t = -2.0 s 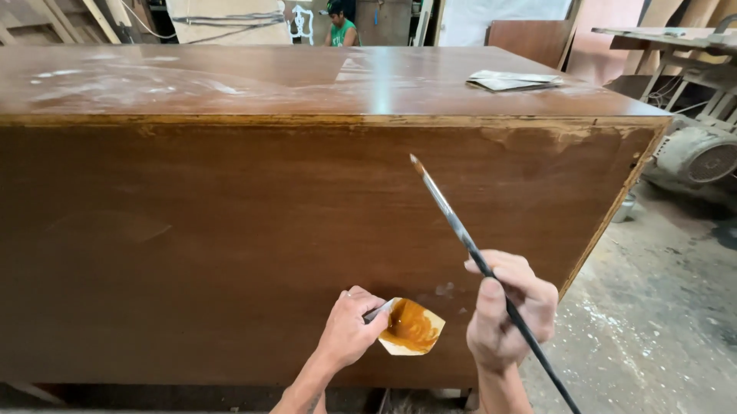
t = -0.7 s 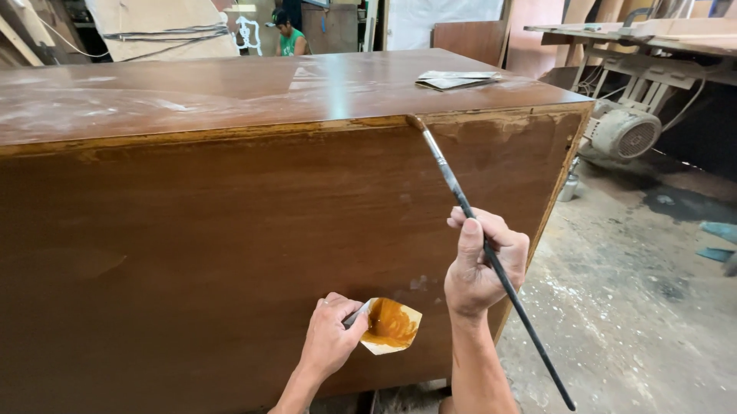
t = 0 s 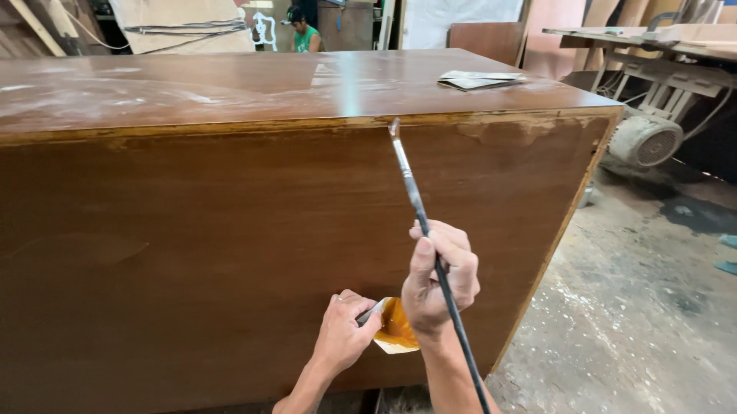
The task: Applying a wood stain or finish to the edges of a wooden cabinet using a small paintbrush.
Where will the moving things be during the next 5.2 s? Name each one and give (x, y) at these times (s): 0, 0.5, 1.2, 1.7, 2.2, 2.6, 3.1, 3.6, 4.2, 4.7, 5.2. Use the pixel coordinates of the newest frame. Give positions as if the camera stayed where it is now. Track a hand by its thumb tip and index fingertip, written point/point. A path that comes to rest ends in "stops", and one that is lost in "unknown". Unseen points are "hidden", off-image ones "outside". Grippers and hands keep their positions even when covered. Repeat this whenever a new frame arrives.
long black-handled paintbrush: (440, 270) (400, 296) (427, 266) (419, 277) (452, 268) (462, 280) (572, 273) outside outside outside outside
small cut plastic cup of amber stain: (395, 325) (404, 345) (371, 348) (392, 332) (398, 330) (396, 332) (387, 337) (471, 393) outside outside outside
left hand: (377, 313)/(365, 330) (376, 329)/(360, 340) (366, 330)/(364, 332) (372, 315)/(351, 335) (370, 318)/(363, 334) (367, 319)/(365, 335) (362, 318)/(361, 329) (443, 358)/(443, 356) outside outside outside
right hand: (428, 245)/(429, 245) (377, 261)/(374, 261) (426, 275)/(430, 269) (400, 257)/(405, 252) (429, 232)/(431, 227) (451, 246)/(451, 241) (564, 244)/(549, 240) outside outside outside outside

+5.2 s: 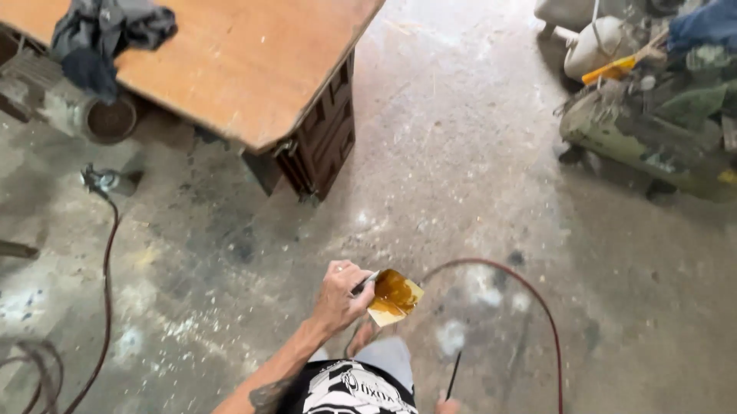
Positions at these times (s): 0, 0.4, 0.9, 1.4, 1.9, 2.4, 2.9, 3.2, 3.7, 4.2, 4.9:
long black-handled paintbrush: (450, 389) (518, 231) (533, 108) (545, 12) outside outside outside outside outside outside outside
small cut plastic cup of amber stain: (393, 297) (453, 161) (514, 16) outside outside outside outside outside outside outside outside
left hand: (374, 284)/(375, 282) (436, 154)/(437, 154) (501, 11)/(499, 13) outside outside outside outside outside outside outside outside
right hand: (448, 391)/(447, 398) (514, 217)/(512, 224) (523, 140)/(522, 151) outside/(540, 14) (495, 22)/(496, 29) outside outside outside outside outside outside

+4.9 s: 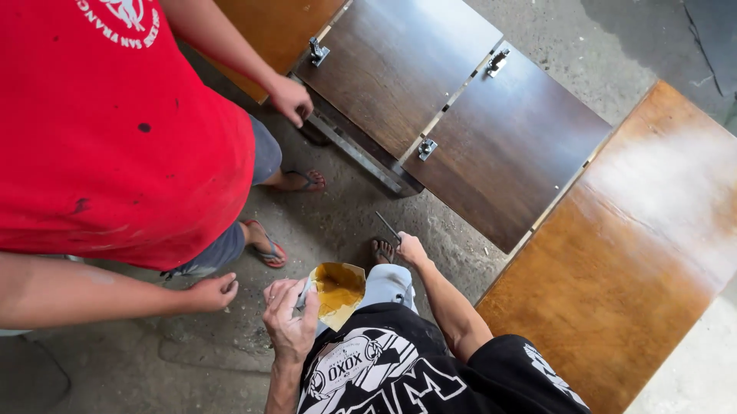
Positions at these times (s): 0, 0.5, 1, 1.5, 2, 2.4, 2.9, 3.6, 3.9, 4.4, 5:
long black-handled paintbrush: (401, 238) (404, 239) (385, 259) (318, 307) outside outside outside outside outside outside outside
small cut plastic cup of amber stain: (337, 293) (338, 296) (297, 384) outside outside outside outside outside outside outside outside
left hand: (311, 289)/(309, 283) (311, 295)/(310, 289) (270, 392)/(269, 386) outside outside outside outside outside outside outside outside
right hand: (399, 244)/(399, 244) (405, 244)/(402, 245) (381, 265)/(384, 263) (313, 316)/(320, 312) outside outside outside outside outside outside outside

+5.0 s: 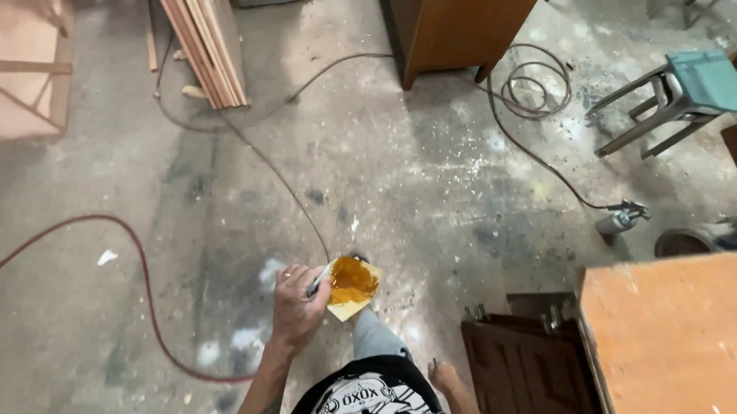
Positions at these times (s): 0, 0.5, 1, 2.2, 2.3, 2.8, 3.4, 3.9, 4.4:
long black-handled paintbrush: (435, 367) (411, 142) (387, 165) outside outside outside outside outside outside
small cut plastic cup of amber stain: (351, 285) (323, 85) outside outside outside outside outside outside outside
left hand: (326, 279)/(329, 274) (302, 79)/(305, 70) outside outside outside outside outside outside outside
right hand: (426, 359)/(433, 367) (402, 141)/(403, 143) (382, 159)/(384, 168) outside outside outside outside outside outside

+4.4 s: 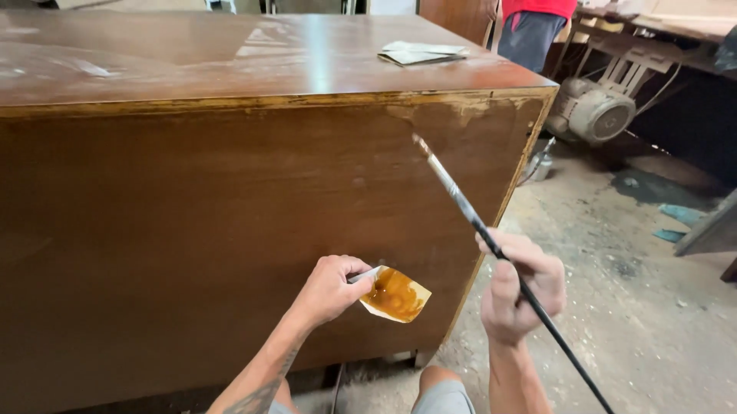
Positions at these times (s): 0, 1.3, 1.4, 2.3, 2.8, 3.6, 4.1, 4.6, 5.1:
long black-handled paintbrush: (515, 276) (518, 255) (493, 256) (561, 236) (566, 245) (539, 237) (484, 245) (567, 235) (608, 225)
left hand: (366, 280)/(362, 297) (373, 285)/(373, 285) (372, 284)/(373, 285) (366, 283)/(364, 298) (365, 285)/(361, 301) (366, 285)/(368, 298) (366, 287)/(369, 298) (365, 287)/(364, 301) (371, 287)/(370, 288)
right hand: (503, 262)/(503, 250) (513, 232)/(507, 225) (488, 236)/(487, 229) (563, 214)/(558, 213) (567, 225)/(569, 213) (538, 216)/(549, 196) (477, 227)/(484, 204) (564, 221)/(557, 222) (608, 203)/(601, 194)

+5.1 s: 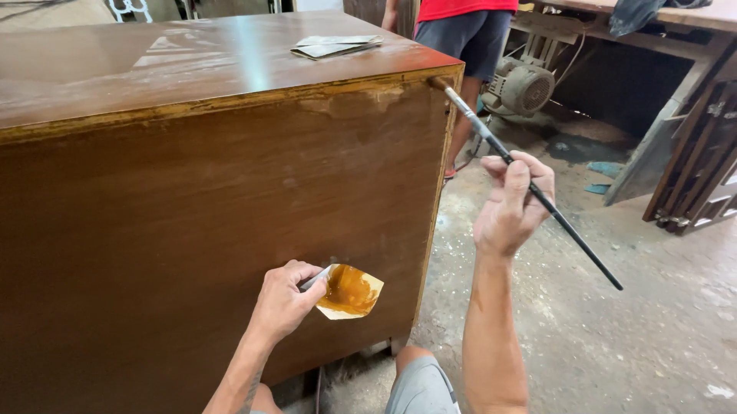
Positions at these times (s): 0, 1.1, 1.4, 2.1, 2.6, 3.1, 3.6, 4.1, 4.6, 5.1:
long black-handled paintbrush: (526, 183) (504, 269) (482, 280) (516, 273) (448, 254) (460, 224) (459, 215) (475, 212) (492, 217) (464, 236)
small cut plastic cup of amber stain: (349, 291) (359, 299) (361, 302) (353, 291) (350, 289) (349, 293) stops
left hand: (327, 282)/(327, 284) (335, 293)/(331, 302) (334, 297)/(332, 302) (321, 290)/(305, 306) stops
right hand: (523, 162)/(517, 155) (443, 267)/(442, 270) (406, 287)/(404, 289) (461, 272)/(457, 285) (429, 230)/(420, 220) (447, 197)/(441, 192) (444, 191)/(442, 185) (462, 188)/(461, 183) (483, 194)/(481, 188) (459, 218)/(457, 202)

